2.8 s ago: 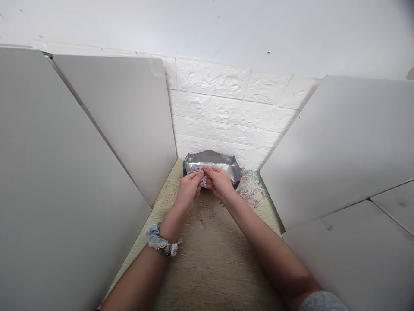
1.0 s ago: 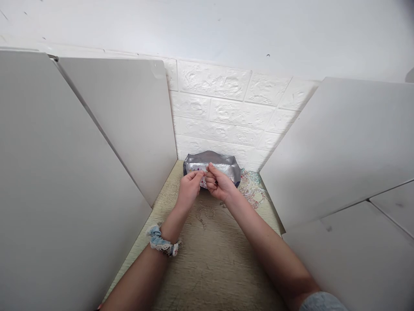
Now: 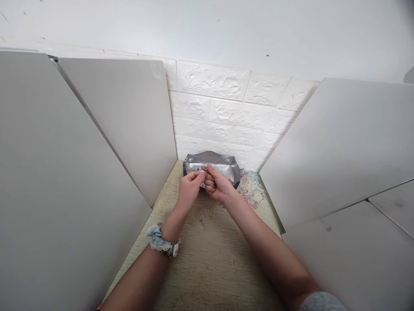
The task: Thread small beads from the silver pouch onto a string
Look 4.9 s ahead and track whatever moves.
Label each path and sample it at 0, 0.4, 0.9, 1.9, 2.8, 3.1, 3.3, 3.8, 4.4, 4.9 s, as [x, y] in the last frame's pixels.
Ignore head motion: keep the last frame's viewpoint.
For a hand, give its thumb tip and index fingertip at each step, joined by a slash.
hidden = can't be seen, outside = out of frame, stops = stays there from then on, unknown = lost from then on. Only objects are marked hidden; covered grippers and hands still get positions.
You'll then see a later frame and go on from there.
right hand: [208, 163]/[203, 168] [209, 163]/[204, 168] [208, 163]/[203, 169] [205, 167]/[200, 171] [211, 166]/[205, 166] [209, 173]/[209, 166] [210, 167]/[211, 171] [211, 162]/[210, 170] stops

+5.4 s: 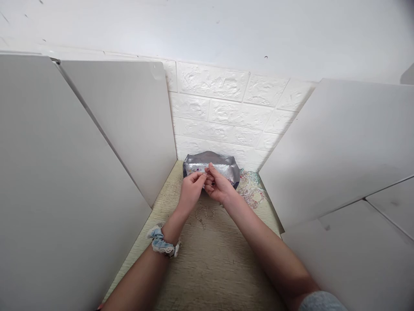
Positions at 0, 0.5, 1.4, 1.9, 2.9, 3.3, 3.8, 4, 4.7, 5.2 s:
left hand: [207, 176]/[210, 178] [206, 175]/[210, 178] [201, 171]/[205, 177] [207, 173]/[207, 178] [204, 176]/[206, 180] [202, 174]/[202, 182] [202, 175]/[200, 183] [202, 175]/[201, 183] [202, 174]/[204, 180] [203, 173]/[205, 180]

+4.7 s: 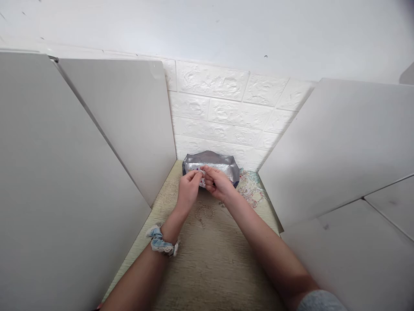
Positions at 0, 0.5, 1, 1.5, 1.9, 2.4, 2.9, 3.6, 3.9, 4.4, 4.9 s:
left hand: [201, 174]/[203, 179] [203, 172]/[204, 179] [205, 173]/[206, 180] [198, 169]/[207, 171] [205, 171]/[208, 178] [203, 172]/[206, 178] [202, 172]/[205, 177] [206, 173]/[209, 176] stops
right hand: [205, 166]/[202, 169] [204, 167]/[202, 170] [205, 168]/[201, 169] [206, 168]/[201, 169] [211, 165]/[206, 164] [210, 168]/[212, 166] [211, 161]/[210, 168] stops

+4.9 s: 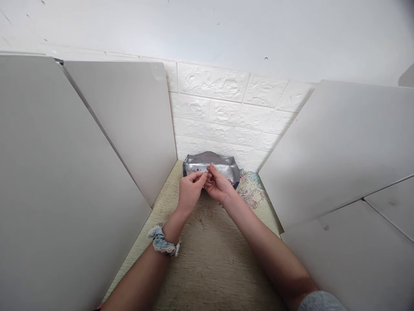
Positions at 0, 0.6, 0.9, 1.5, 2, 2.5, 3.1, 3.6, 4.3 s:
left hand: [208, 175]/[210, 177] [207, 175]/[210, 176] [207, 175]/[209, 177] [205, 173]/[208, 176] [197, 167]/[202, 175] [196, 167]/[203, 173] [206, 173]/[207, 179] stops
right hand: [210, 163]/[208, 169] [210, 163]/[208, 170] [209, 163]/[208, 170] [207, 166]/[205, 171] [203, 169]/[200, 172] [204, 170]/[199, 172] [212, 166]/[210, 162] [210, 167]/[208, 163] [207, 170]/[205, 163]

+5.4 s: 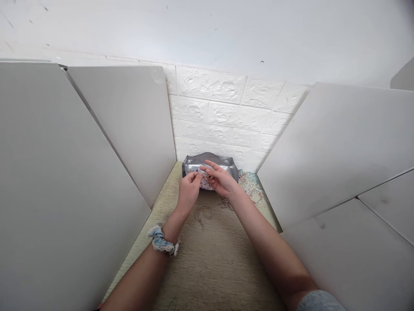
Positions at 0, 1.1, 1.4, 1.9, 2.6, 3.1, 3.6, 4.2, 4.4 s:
thin beading string: [203, 175] [203, 175] [204, 174] [203, 174] [215, 170] [241, 168] [238, 171] [230, 171] [207, 167]
left hand: [202, 173]/[205, 178] [204, 172]/[204, 177] [203, 172]/[203, 177] [203, 173]/[201, 179] [209, 176]/[210, 183] [211, 183]/[211, 191] [199, 175]/[202, 177] [204, 180]/[208, 189] [197, 172]/[199, 171]
right hand: [206, 171]/[206, 162] [203, 174]/[201, 163] [209, 166]/[206, 164] [203, 172]/[202, 174] [226, 152]/[228, 156] [291, 138]/[287, 147] [295, 140]/[309, 138] [261, 139]/[262, 143] [221, 154]/[221, 157]

